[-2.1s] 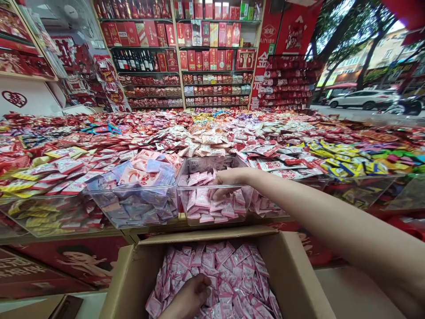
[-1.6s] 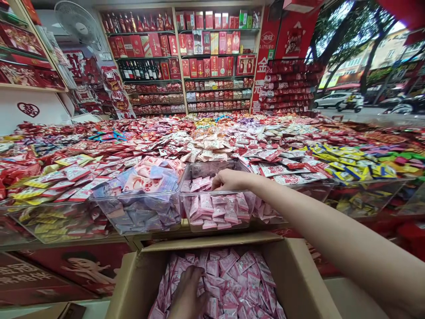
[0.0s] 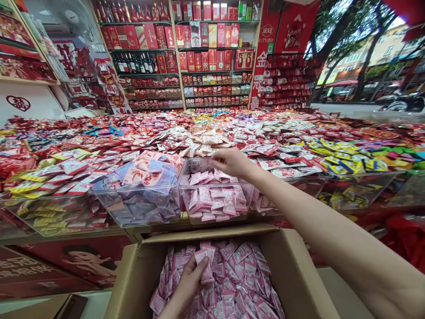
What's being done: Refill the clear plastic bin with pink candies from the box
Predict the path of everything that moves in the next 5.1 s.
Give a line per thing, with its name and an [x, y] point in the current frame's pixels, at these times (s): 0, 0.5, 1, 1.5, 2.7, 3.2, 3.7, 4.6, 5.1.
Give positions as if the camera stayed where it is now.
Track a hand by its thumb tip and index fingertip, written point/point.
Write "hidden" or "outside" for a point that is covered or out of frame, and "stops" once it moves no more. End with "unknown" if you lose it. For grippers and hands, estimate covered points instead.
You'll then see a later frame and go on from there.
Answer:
pink candy packet: hidden [217, 259] [218, 258] [218, 277] [217, 256] [222, 267] [223, 265] [195, 177] [195, 177]
pink candy packet: hidden hidden hidden hidden [223, 279] [209, 279] [211, 258] [210, 260] [210, 262]
pink candy packet: [205, 264] [210, 270] [211, 280] [207, 288] [208, 272] [205, 274] [201, 278] [202, 285] [202, 289]
left hand: [208, 257]/[207, 256] [217, 271]/[216, 263] [219, 281]/[219, 262] [212, 257]/[214, 260] [221, 267]/[219, 265] [212, 259]/[218, 270] [211, 268]/[213, 283] unknown
right hand: [213, 165]/[212, 166] [218, 273]/[216, 253] [229, 261]/[226, 262] [232, 274]/[222, 276] [222, 261]/[227, 260] [223, 253]/[228, 258] [230, 273]/[216, 255] [195, 175]/[198, 174] [200, 212]/[206, 219]

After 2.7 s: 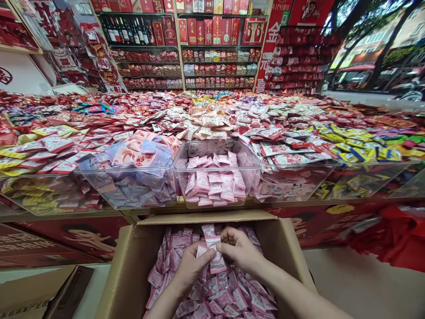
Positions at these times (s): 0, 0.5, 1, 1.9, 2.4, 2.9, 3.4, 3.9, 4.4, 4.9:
pink candy packet: [212, 239] [216, 249] [217, 248] [191, 162] stops
pink candy packet: [216, 261] [203, 260] [206, 241] [205, 243] [204, 244] [217, 249] [222, 250] [224, 184] [208, 156] [211, 158]
pink candy packet: [202, 253] [198, 256] [194, 259] [195, 266] [195, 269] [200, 277] [204, 286] [186, 259] [190, 257] [196, 256]
left hand: [214, 249]/[213, 248] [206, 242]/[211, 252] [204, 251]/[206, 264] unknown
right hand: [216, 244]/[221, 243] [217, 237]/[222, 242] [224, 256]/[211, 239] [191, 160]/[194, 159] [193, 197]/[200, 205] [215, 249]/[218, 253] [221, 244]/[221, 245] [231, 182]/[232, 181] [213, 160]/[213, 158] [206, 137]/[206, 140]

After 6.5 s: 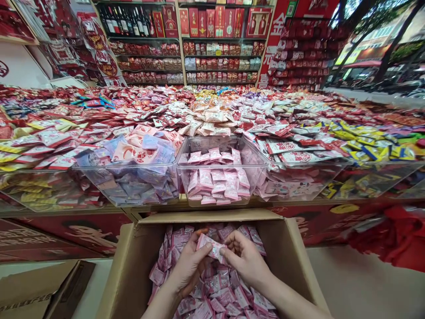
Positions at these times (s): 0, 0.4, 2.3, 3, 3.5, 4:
pink candy packet: hidden hidden hidden hidden [213, 248] [205, 245]
left hand: [212, 243]/[207, 231] [200, 235]/[204, 233] [209, 293]/[212, 283] [210, 284]/[211, 278] [207, 239]/[201, 241] [204, 236]/[203, 235]
right hand: [222, 248]/[225, 248] [222, 256]/[216, 256] unknown

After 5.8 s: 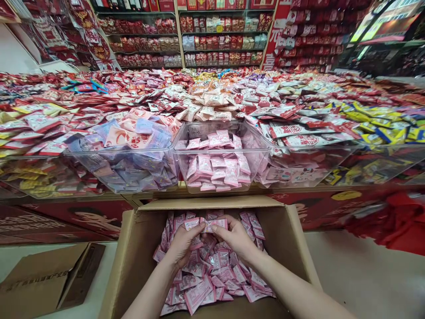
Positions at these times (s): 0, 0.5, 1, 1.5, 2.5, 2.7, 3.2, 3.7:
pink candy packet: [216, 225] [213, 232] [207, 228] [187, 145] hidden hidden hidden hidden
pink candy packet: [193, 224] [190, 227] [184, 236] [187, 234] [206, 242] [212, 228] [212, 228] [229, 187]
left hand: [206, 225]/[205, 225] [206, 227]/[203, 229] [192, 220]/[196, 221] [197, 227]/[198, 225] [203, 224]/[211, 220] [205, 224]/[217, 220] [212, 231]/[218, 229] [208, 233]/[213, 234]
right hand: [212, 226]/[214, 224] [208, 232]/[210, 231] [219, 230]/[209, 230] [192, 156]/[196, 152] [211, 248]/[210, 239] [215, 233]/[218, 231] [217, 233]/[218, 231] [238, 191]/[234, 179]

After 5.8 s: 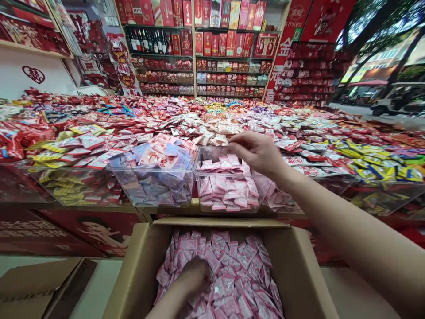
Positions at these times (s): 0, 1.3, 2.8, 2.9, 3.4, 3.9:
pink candy packet: hidden [228, 254] [227, 157] [227, 157] hidden hidden
pink candy packet: hidden [207, 254] [208, 258] [209, 260] [218, 254] [219, 264]
left hand: [208, 290]/[211, 288] [218, 244]/[211, 240] [214, 255]/[209, 237] [215, 253]/[210, 239] [214, 251]/[215, 240] [217, 251]/[215, 248]
right hand: [234, 149]/[228, 147] [231, 257]/[229, 249] [230, 151]/[229, 154] [233, 172]/[227, 171] [225, 269]/[214, 253] [221, 262]/[226, 272]

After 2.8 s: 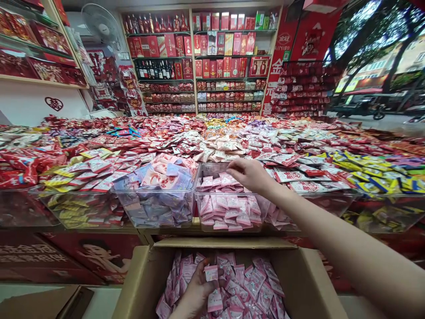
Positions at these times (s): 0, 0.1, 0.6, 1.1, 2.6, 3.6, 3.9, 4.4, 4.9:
pink candy packet: [213, 287] [214, 290] [223, 283] [225, 295] [219, 273] [244, 190] [245, 192] hidden hidden
left hand: [219, 284]/[214, 262] [220, 281]/[215, 264] [219, 279]/[220, 266] [222, 279]/[220, 276] [207, 258]/[220, 263] outside/[231, 313] outside/[229, 318] unknown
right hand: [229, 171]/[229, 174] [232, 194]/[227, 193] [232, 301]/[220, 281] [227, 293]/[233, 305] [226, 303]/[226, 291] [246, 197]/[250, 200] [245, 201]/[247, 200] outside outside/[235, 311]

